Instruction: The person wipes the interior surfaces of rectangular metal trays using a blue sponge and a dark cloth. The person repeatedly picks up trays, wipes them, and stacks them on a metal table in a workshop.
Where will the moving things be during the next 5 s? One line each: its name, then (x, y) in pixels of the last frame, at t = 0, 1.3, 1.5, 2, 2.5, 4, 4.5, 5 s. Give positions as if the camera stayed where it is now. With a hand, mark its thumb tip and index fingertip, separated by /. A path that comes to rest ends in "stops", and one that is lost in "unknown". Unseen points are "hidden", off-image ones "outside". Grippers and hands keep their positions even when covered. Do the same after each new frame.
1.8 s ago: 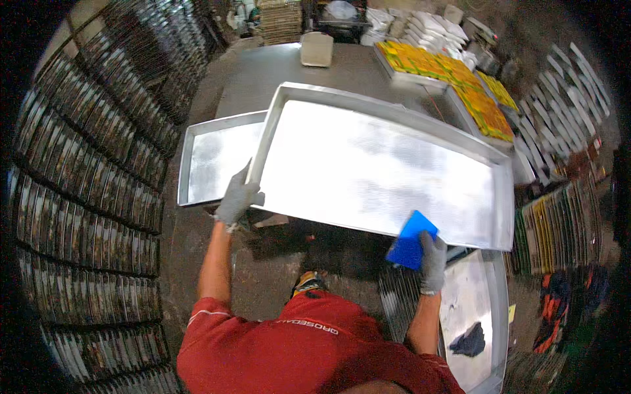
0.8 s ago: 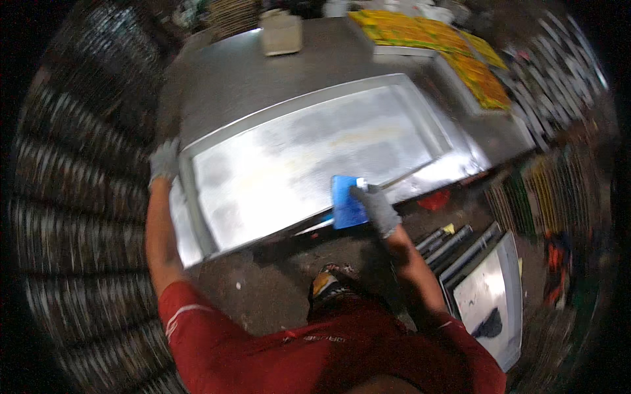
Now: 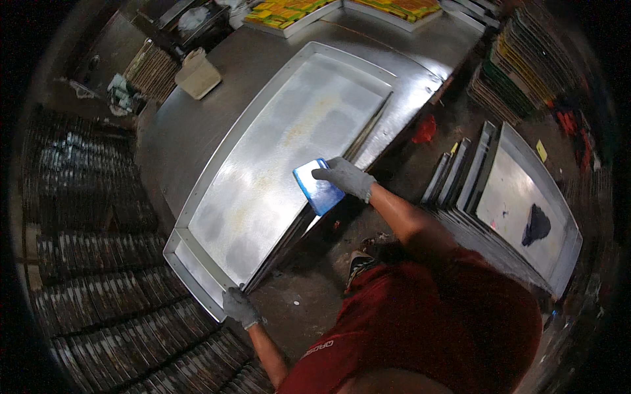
blue rectangular sponge: (318, 186) (462, 208) (534, 234) (536, 266) (462, 199) (517, 179) (465, 213) (462, 183)
dark cloth: (536, 225) (536, 225) (536, 225) (546, 210) (445, 154) (504, 171) (404, 174) (484, 146)
rectangular metal tray: (281, 163) (294, 119) (399, 151) stops
left hand: (235, 286)/(236, 288) (289, 147)/(287, 151) (454, 116)/(443, 94) (544, 212)/(545, 200) (433, 152)/(432, 135) (503, 175)/(497, 155) (393, 166)/(395, 148) (480, 138)/(480, 119)
right hand: (313, 172)/(321, 180) (471, 204)/(460, 200) (536, 241)/(536, 234) (536, 262)/(535, 265) (464, 197)/(464, 200) (521, 179)/(520, 183) (486, 209)/(480, 206) (478, 193)/(473, 194)

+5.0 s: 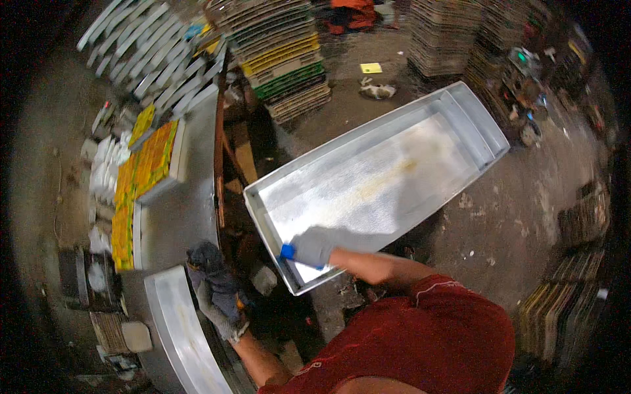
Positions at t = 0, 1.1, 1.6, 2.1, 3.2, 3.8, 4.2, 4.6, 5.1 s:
blue rectangular sponge: (291, 253) (469, 147) (478, 151) (479, 149) (482, 145) (514, 170) (484, 146) (391, 216) (385, 174)
dark cloth: (217, 280) (418, 121) (463, 151) (436, 106) (458, 111) (477, 152) (424, 197) (414, 131) (399, 169)
rectangular metal tray: (373, 187) (382, 168) (393, 163) (403, 160) (408, 162) (410, 164) (413, 166) (398, 174) (390, 175)
left hand: (204, 289)/(200, 263) (401, 112)/(393, 118) (451, 158)/(448, 153) (427, 119)/(420, 110) (450, 116)/(443, 107) (481, 156)/(476, 154) (429, 218)/(423, 214) (414, 149)/(412, 137) (280, 206)/(284, 211)
right hand: (310, 240)/(312, 242) (470, 153)/(470, 149) (478, 152)/(479, 152) (478, 153)/(480, 153) (486, 151)/(487, 149) (519, 170)/(515, 169) (487, 143)/(490, 143) (401, 215)/(407, 209) (389, 174)/(395, 172)

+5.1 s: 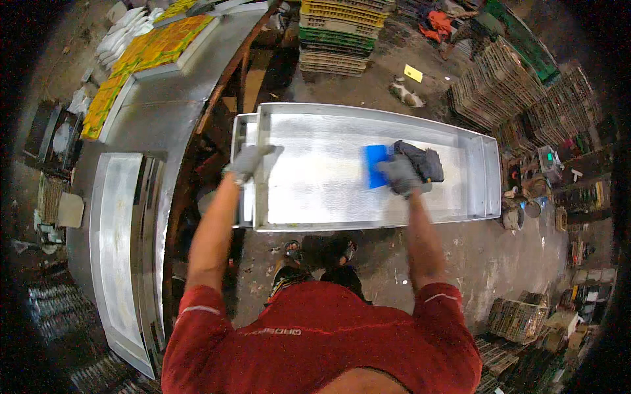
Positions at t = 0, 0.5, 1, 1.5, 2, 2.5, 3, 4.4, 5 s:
blue rectangular sponge: (376, 165) (456, 146) (267, 146) (387, 140) (469, 174) (401, 146) (298, 134) (259, 199) (136, 317)
dark cloth: (421, 162) (421, 162) (421, 162) (439, 150) (404, 180) stops
rectangular metal tray: (380, 169) (332, 139) (378, 104) (405, 111) (363, 112) (371, 106) (399, 121) (149, 177) (120, 283)
left hand: (264, 140)/(265, 147) (197, 136)/(202, 116) (263, 67)/(256, 52) (245, 77)/(236, 45) (159, 69)/(152, 44) (189, 72)/(177, 48) (234, 95)/(224, 49) (146, 279)/(138, 263) (157, 382)/(148, 379)
right hand: (379, 168)/(385, 170) (452, 142)/(451, 140) (287, 142)/(291, 138) (384, 142)/(380, 140) (455, 179)/(454, 179) (394, 154)/(395, 151) (300, 129)/(305, 121) (259, 187)/(258, 181) (127, 318)/(134, 315)

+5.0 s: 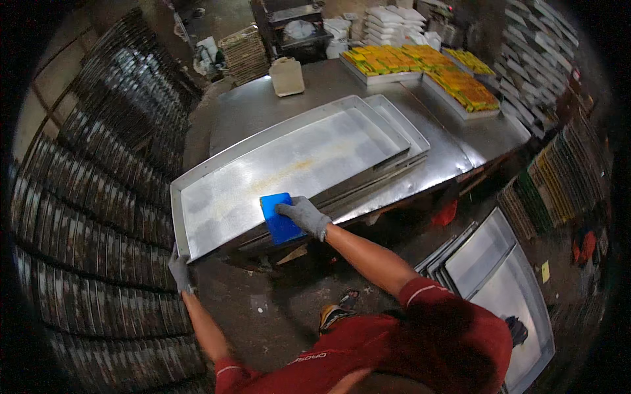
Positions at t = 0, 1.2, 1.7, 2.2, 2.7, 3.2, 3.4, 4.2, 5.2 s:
blue rectangular sponge: (281, 218) (480, 357) (501, 276) (509, 373) (507, 338) (464, 300) (514, 352) (476, 284) (514, 361)
dark cloth: (516, 331) (516, 331) (516, 331) (515, 340) (486, 264) (490, 272) (483, 258) (434, 230) (502, 259)
rectangular metal tray: (288, 177) (289, 181) (438, 183) stops
left hand: (186, 255)/(179, 241) (349, 133)/(342, 131) (509, 236)/(509, 228) (507, 335)/(515, 325) (483, 257)/(478, 250) (476, 286)/(478, 266) (474, 274)/(473, 257) (425, 230)/(422, 217) (494, 262)/(497, 247)
right hand: (275, 209)/(277, 213) (492, 356)/(490, 353) (509, 287)/(508, 281) (513, 371)/(510, 373) (511, 342)/(507, 342) (474, 307)/(476, 304) (517, 345)/(514, 343) (478, 275)/(474, 278) (519, 357)/(517, 361)

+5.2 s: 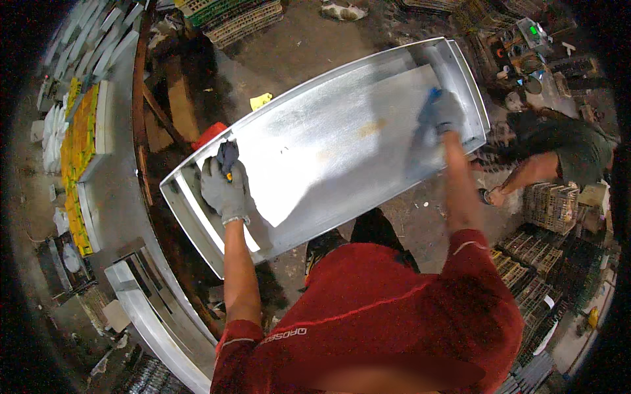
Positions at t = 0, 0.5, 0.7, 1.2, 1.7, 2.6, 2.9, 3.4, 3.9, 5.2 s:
blue rectangular sponge: (430, 108) (473, 123) (474, 127) (487, 128) (448, 132) (485, 139) (481, 129) (416, 151) (326, 164) (222, 204)
dark cloth: (228, 161) (343, 93) (399, 65) (438, 125) (337, 201) (425, 126) (416, 134) (248, 238) (213, 229) (215, 194)
rectangular metal tray: (335, 153) (359, 129) (366, 124) (361, 129) (357, 136) (363, 118) (345, 126) (331, 142) (331, 142) (318, 105)
left hand: (235, 166)/(215, 160) (363, 84)/(350, 83) (422, 65)/(412, 58) (460, 133)/(460, 119) (353, 195)/(355, 181) (454, 140)/(455, 136) (430, 152)/(435, 148) (259, 241)/(264, 230) (197, 216)/(186, 198) (165, 180)/(170, 162)
right hand: (428, 99)/(433, 100) (478, 122)/(479, 121) (481, 128)/(479, 125) (492, 131)/(484, 125) (457, 127)/(458, 126) (489, 143)/(487, 139) (478, 132)/(479, 130) (417, 147)/(421, 145) (337, 168)/(328, 156) (235, 202)/(236, 196)

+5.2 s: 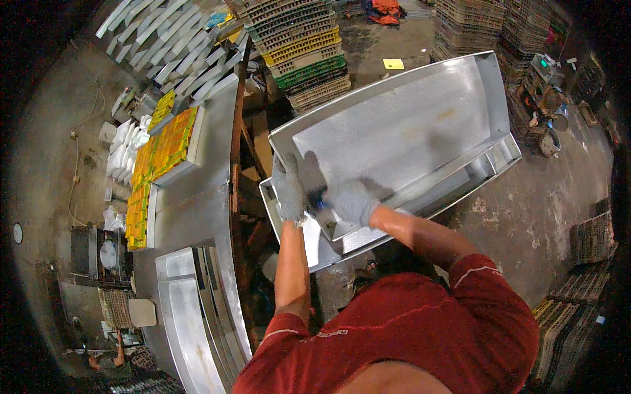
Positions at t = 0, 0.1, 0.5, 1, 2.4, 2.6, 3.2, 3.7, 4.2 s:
blue rectangular sponge: (319, 201) (328, 217) (359, 187) (339, 182) (308, 256) (229, 320) (214, 349) (214, 351) (268, 307)
dark cloth: (310, 200) (307, 213) (309, 217) (319, 211) hidden (311, 207) stops
rectangular metal tray: (394, 143) (392, 141) (401, 145) (432, 135) (230, 239) (201, 318) (194, 340) (199, 344) (200, 333)
left hand: (290, 155)/(292, 150) (289, 154)/(291, 153) (288, 173)/(270, 152) (327, 169)/(304, 141) (255, 366)/(233, 361) outside outside outside outside
right hand: (332, 199)/(332, 198) (339, 214)/(337, 212) (370, 184)/(372, 185) (335, 166)/(335, 154) (303, 252)/(305, 249) (220, 316)/(228, 316) (205, 349)/(212, 347) (206, 351)/(213, 348) (259, 304)/(262, 304)

